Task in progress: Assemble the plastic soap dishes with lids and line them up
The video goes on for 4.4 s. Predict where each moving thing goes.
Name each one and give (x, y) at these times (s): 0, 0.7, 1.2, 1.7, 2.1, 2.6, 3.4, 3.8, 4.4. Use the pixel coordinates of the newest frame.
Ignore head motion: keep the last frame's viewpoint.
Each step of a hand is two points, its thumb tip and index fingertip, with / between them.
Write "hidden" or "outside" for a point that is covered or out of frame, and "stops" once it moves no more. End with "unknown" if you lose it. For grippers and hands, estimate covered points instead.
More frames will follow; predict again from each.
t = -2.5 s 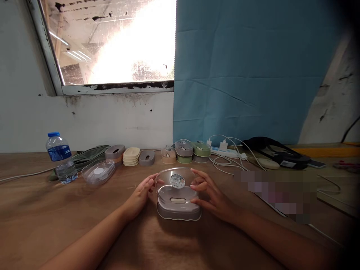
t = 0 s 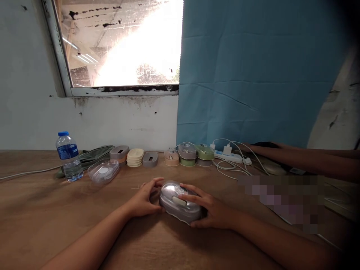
gray slotted soap dish tray: (181, 204) (168, 152) (170, 152) stops
clear soap dish lid: (179, 196) (168, 149) (170, 149) stops
gray slotted soap dish tray: (150, 158) (150, 158) (150, 158) (149, 159) (152, 165) (184, 179) (181, 181) (192, 168) (185, 173)
cream soap dish base: (135, 153) (135, 153) (135, 153) (135, 153) (135, 153) (135, 153) (136, 153) (151, 159) (178, 203)
left hand: (164, 212)/(164, 180) (143, 181)/(142, 175) (140, 177)/(138, 174) unknown
right hand: (194, 230)/(179, 198) (164, 155)/(166, 148) (160, 156)/(160, 150) (145, 168)/(145, 163) (156, 177)/(157, 176) (196, 194)/(192, 194) (196, 195)/(192, 193) (199, 187)/(200, 184) (200, 188)/(196, 182)

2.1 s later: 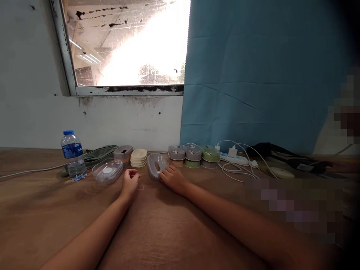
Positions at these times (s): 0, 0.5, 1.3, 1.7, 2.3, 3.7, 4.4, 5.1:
gray slotted soap dish tray: (157, 165) (191, 181) (188, 182) (200, 169) (192, 175) (187, 203) (188, 205) (188, 206)
cream soap dish base: (139, 154) (139, 154) (140, 153) (157, 159) (186, 205) (188, 220) stops
left hand: (138, 174)/(136, 171) (144, 179)/(146, 176) (146, 158)/(147, 156) (153, 168)/(153, 165) (165, 208)/(163, 191) (168, 217)/(174, 196) (170, 221)/(175, 199) (171, 219)/(175, 202)
right hand: (161, 177)/(162, 177) (203, 197)/(200, 196) (203, 198)/(199, 196) (207, 189)/(207, 186) (208, 190)/(203, 184) (213, 219)/(200, 205) (214, 222)/(204, 208) (213, 218)/(209, 214)

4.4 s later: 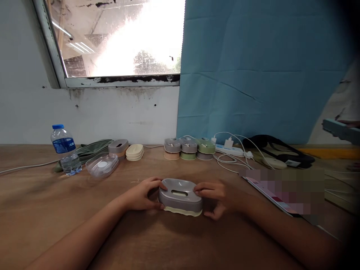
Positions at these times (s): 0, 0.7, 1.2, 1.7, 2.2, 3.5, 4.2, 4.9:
gray slotted soap dish tray: (181, 196) (180, 196) (180, 197) (179, 197) (176, 195) (176, 199) (158, 175) (156, 152)
cream soap dish base: (182, 212) (181, 212) (180, 213) (178, 213) (176, 212) (176, 213) (155, 187) hidden
clear soap dish lid: (102, 164) (102, 164) (102, 164) (107, 161) (139, 159) (175, 190) (157, 169) (156, 148)
left hand: (162, 211)/(168, 191) (163, 209)/(168, 193) (134, 168)/(141, 161) (107, 168)/(112, 162) (135, 155)/(129, 151) (163, 195)/(165, 178) (135, 168)/(131, 165) (128, 168)/(127, 166)
right hand: (206, 211)/(196, 198) (204, 207)/(200, 203) (205, 209)/(198, 201) (204, 208)/(198, 201) (202, 211)/(192, 196) (200, 203)/(187, 194) (168, 182)/(161, 178) (139, 156)/(139, 151)

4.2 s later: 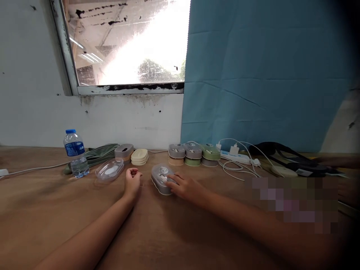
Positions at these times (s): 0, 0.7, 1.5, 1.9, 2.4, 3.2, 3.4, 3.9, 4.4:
gray slotted soap dish tray: (163, 181) (161, 158) stops
clear soap dish lid: (163, 174) (161, 153) stops
cream soap dish base: (139, 154) (138, 154) (155, 174) (187, 209) (187, 205) (187, 218) stops
gray slotted soap dish tray: (124, 150) (124, 150) (124, 150) (127, 151) (163, 152) (187, 203) stops
clear soap dish lid: (110, 170) (110, 170) (110, 170) (110, 170) (110, 170) (110, 170) (110, 170) (117, 167) (114, 159)
left hand: (140, 173)/(137, 170) (134, 172)/(133, 171) (126, 159)/(125, 155) (129, 156)/(127, 155) (158, 165)/(158, 159) (171, 213)/(181, 210) (150, 177)/(154, 172) (114, 173)/(117, 169) (114, 158)/(111, 154)
right hand: (173, 188)/(166, 184) (144, 161)/(144, 156) (168, 184)/(166, 182) (213, 210)/(201, 210) (210, 193)/(197, 187) (212, 220)/(192, 199) (214, 219)/(194, 203) stops

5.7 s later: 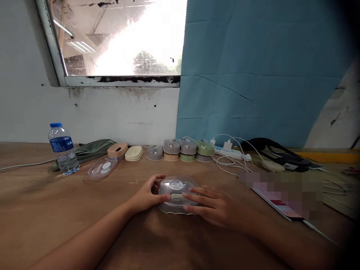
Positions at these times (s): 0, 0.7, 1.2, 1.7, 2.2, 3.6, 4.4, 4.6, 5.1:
cream soap dish base: (175, 213) (179, 213) (178, 213) (178, 214) (178, 214) (138, 199) hidden hidden hidden
gray slotted soap dish tray: (177, 201) (179, 201) (179, 201) (178, 201) (177, 201) (144, 187) (153, 148) stops
clear soap dish lid: (177, 190) (179, 192) (179, 192) (178, 192) (177, 192) (144, 179) (153, 143) stops
left hand: (170, 198)/(166, 177) (165, 195)/(166, 183) (164, 197)/(164, 188) (162, 218)/(167, 186) (163, 217)/(165, 189) (128, 170)/(124, 167) (125, 169)/(123, 167) (124, 168)/(122, 166) (116, 164)/(115, 162)
right hand: (202, 210)/(185, 209) (200, 213)/(189, 189) (200, 213)/(189, 190) (201, 213)/(186, 189) (201, 213)/(186, 189) (146, 204)/(140, 177) (148, 147)/(149, 141) (139, 155)/(137, 147) (130, 163)/(130, 158)

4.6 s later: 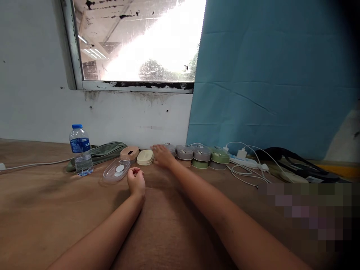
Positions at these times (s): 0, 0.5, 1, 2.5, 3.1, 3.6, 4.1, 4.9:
cream soap dish base: (145, 156) (144, 157) (164, 194) (219, 212) (239, 225) stops
pink slotted soap dish tray: (129, 152) (129, 152) (129, 152) (138, 151) (185, 170) (198, 195) (203, 207) (203, 209)
left hand: (141, 173)/(139, 170) (133, 167)/(132, 166) (126, 165)/(126, 164) (138, 153)/(139, 151) (181, 188)/(181, 196) (187, 204)/(180, 202) (186, 215)/(176, 211) (187, 216)/(179, 213)
right hand: (152, 159)/(150, 151) (144, 167)/(143, 162) (188, 196)/(178, 197) (223, 212)/(211, 212) (231, 205)/(218, 190) (234, 219)/(222, 201) (233, 226)/(218, 211) (232, 226)/(220, 216)

